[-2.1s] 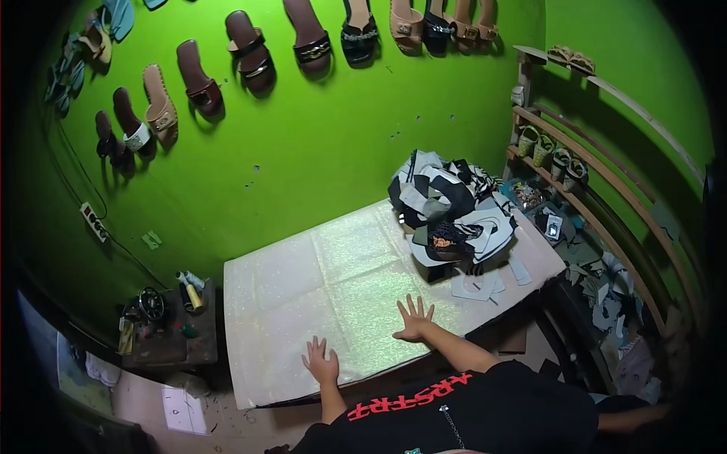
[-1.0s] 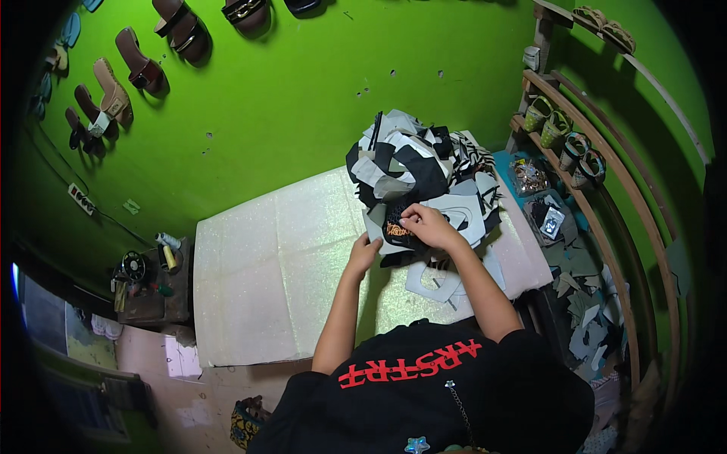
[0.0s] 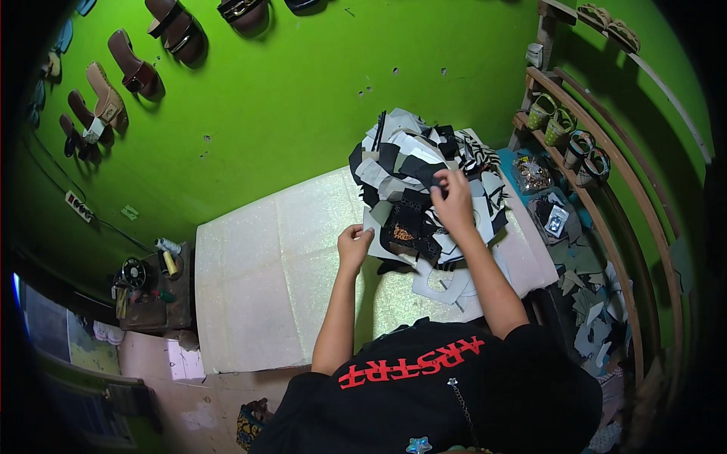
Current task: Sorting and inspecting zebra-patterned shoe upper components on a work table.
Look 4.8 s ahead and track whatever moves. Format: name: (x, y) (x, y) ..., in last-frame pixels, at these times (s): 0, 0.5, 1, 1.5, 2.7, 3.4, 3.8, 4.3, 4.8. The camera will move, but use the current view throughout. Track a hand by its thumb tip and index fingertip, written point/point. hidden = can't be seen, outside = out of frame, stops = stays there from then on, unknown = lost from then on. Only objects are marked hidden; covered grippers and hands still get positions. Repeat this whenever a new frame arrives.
zebra-striped U-shaped shoe upper: hidden (403, 208) (456, 157) (437, 168) (404, 267) (337, 280) (289, 291) (260, 277) (263, 278)
left hand: (371, 232)/(364, 226) (382, 230)/(383, 225) (375, 222)/(373, 214) (383, 222)/(382, 222) (356, 273)/(355, 270) (317, 285)/(321, 285) (291, 312)/(284, 298) (271, 301)/(256, 290) (296, 299)/(284, 283)
right hand: (436, 189)/(441, 179) (415, 211)/(415, 211) (457, 170)/(460, 153) (455, 174)/(450, 168) (395, 267)/(389, 254) (363, 282)/(369, 266) (319, 293)/(316, 283) (292, 300)/(294, 280) (305, 317)/(296, 294)

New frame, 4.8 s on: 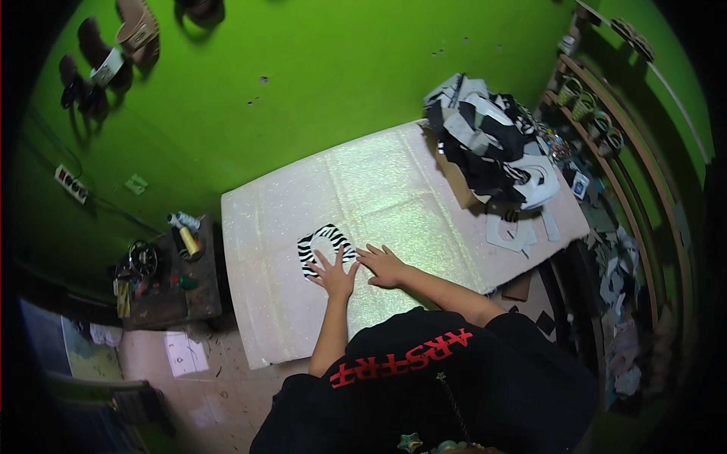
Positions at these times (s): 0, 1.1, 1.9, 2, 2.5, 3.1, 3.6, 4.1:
zebra-striped U-shaped shoe upper: hidden hidden (532, 223) (520, 228) (522, 228) (509, 235) (528, 231) (519, 233)
gray fabric strip: (550, 224) (550, 224) (536, 229) (542, 228) (581, 190) hidden hidden hidden
small teal pen-like tool: hidden hidden (482, 213) (468, 221) hidden hidden hidden hidden
left hand: (358, 265)/(341, 249) (497, 254)/(498, 240) (476, 217)/(474, 221) (468, 224)/(465, 226) (469, 212)/(467, 219) (464, 226)/(457, 215) (483, 225)/(475, 224) (474, 237)/(468, 224)
right hand: (372, 283)/(359, 259) (550, 197)/(549, 193) (529, 222)/(540, 215) (535, 219)/(543, 216) (571, 206)/(578, 198) (508, 242)/(509, 232) (532, 243)/(535, 239) (522, 227)/(532, 212)

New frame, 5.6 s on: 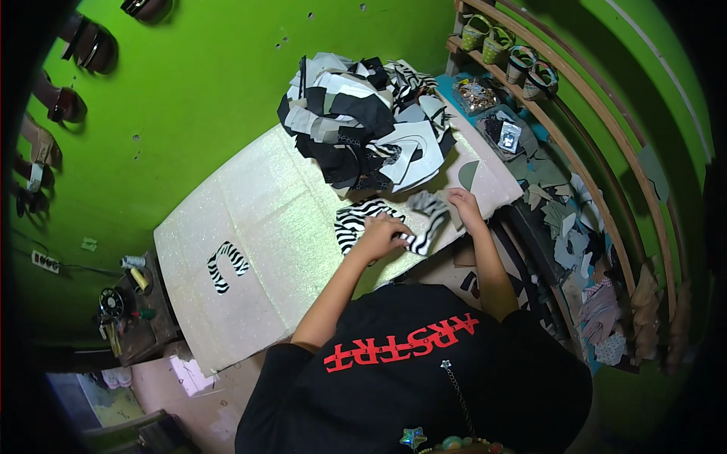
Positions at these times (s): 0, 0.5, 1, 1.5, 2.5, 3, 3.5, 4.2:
zebra-striped U-shaped shoe upper: hidden hidden hidden (359, 241) (304, 244) (253, 264) (226, 258) (231, 258)
gray-backed zebra shoe upper: (425, 221) (383, 229) stops
gray-green half-moon piece: (468, 175) (468, 175) (468, 175) (467, 170) (321, 203) stops
pair of gray-green half-moon pieces: hidden (373, 215) (318, 201) (313, 211) stops
left hand: (404, 246)/(408, 237) (355, 207)/(363, 213) (307, 205)/(292, 197) (357, 231)/(352, 214) (308, 244)/(306, 247) (260, 266)/(261, 265) (219, 263)/(219, 264) (221, 261)/(219, 261)
right hand: (450, 196)/(447, 192) (381, 216)/(373, 206) (436, 189)/(446, 185) (457, 181)/(469, 177) (323, 254)/(326, 232) (276, 264)/(281, 261) (233, 246)/(237, 245) (241, 241)/(244, 239)

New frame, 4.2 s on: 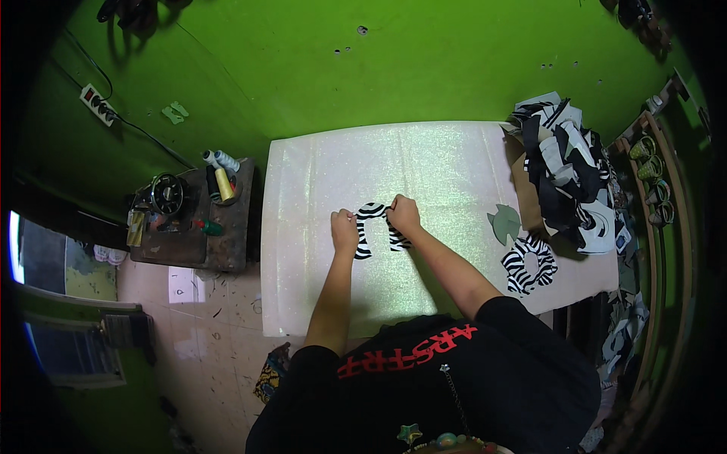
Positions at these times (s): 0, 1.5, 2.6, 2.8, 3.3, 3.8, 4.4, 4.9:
zebra-striped U-shaped shoe upper: (377, 224) (366, 234) stops
zebra-striped U-shaped shoe upper: hidden hidden (594, 215) (584, 202) (603, 184) (587, 169) (545, 170) (543, 184)
left hand: (353, 218)/(351, 217) (458, 264)/(458, 246) (589, 242)/(586, 215) (579, 207)/(577, 203) (596, 187)/(597, 183) (577, 170)/(582, 162) (527, 171)/(537, 159) (527, 182)/(537, 173)
right hand: (390, 210)/(395, 209) (484, 248)/(480, 244) (598, 211)/(599, 202) (605, 209)/(598, 202) (589, 213)/(593, 201) (585, 214)/(608, 194) (592, 209)/(596, 204) (604, 218)/(604, 203)

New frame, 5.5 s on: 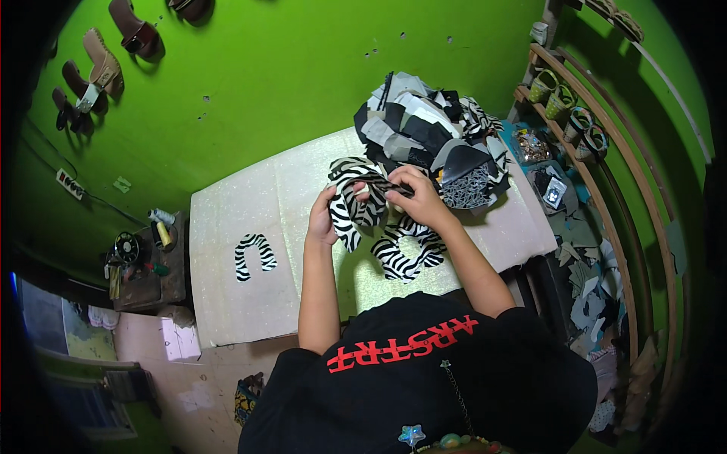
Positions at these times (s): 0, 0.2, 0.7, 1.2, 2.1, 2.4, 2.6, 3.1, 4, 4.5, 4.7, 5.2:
zebra-striped U-shaped shoe upper: (359, 191) (350, 201) (366, 204) (391, 187) (390, 187) (354, 203) (316, 227) (258, 254) stops
zebra-striped U-shaped shoe upper: hidden hidden (338, 229) (336, 230) (343, 253) (336, 257) (336, 257) (336, 257) (342, 255) (346, 259) (340, 262) (399, 252)
left hand: (333, 188)/(353, 178) (328, 202)/(344, 197) (328, 237)/(340, 238) (331, 238)/(338, 236) (340, 266)/(332, 269) (321, 250)/(316, 249) (301, 247)/(299, 242) (252, 270)/(248, 266) (323, 261)/(317, 247) (333, 266)/(321, 253) (328, 258)/(320, 254) (349, 235)/(351, 238)
right hand: (388, 198)/(393, 187) (376, 200)/(381, 193) (387, 194)/(394, 201) (414, 186)/(413, 183) (412, 189)/(412, 185) (369, 205)/(370, 197) (330, 226)/(329, 218) (279, 256)/(279, 244) (371, 255)/(381, 236) (368, 258)/(372, 244) (359, 253)/(364, 247) (417, 241)/(425, 238)

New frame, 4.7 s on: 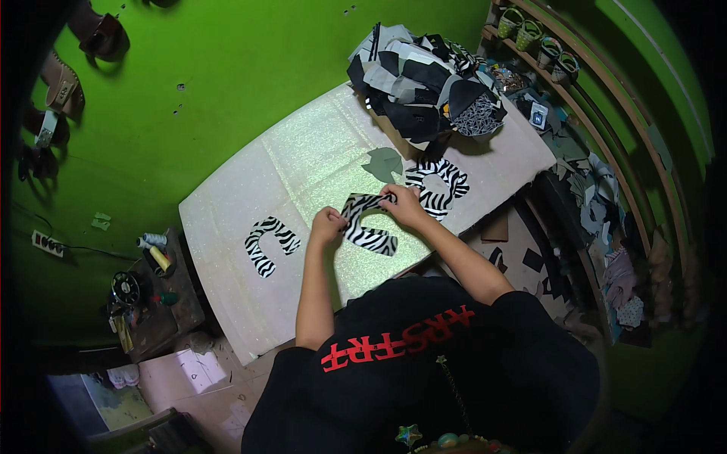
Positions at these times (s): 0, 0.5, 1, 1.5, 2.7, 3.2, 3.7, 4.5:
zebra-striped U-shaped shoe upper: (366, 219) (418, 195) (430, 199) stops
black half-round fabric piece: (467, 93) (467, 93) (467, 93) (467, 93) (488, 87) (486, 81) (496, 71) (485, 62)
black-and-white speckled fabric piece: (476, 116) (476, 116) (476, 116) (469, 115) hidden hidden hidden (447, 108)
left hand: (349, 221)/(340, 219) (369, 189)/(370, 193) (391, 153)/(381, 148) (386, 128)/(381, 127) (446, 138)/(442, 114) (441, 143)/(437, 119) (442, 139)/(438, 118) (434, 124)/(438, 121)
right hand: (383, 205)/(386, 198) (433, 179)/(438, 175) (458, 167)/(461, 158) (470, 122)/(480, 110) (485, 100)/(486, 73) (488, 93)/(481, 72) (506, 79)/(505, 69) (493, 72)/(493, 65)

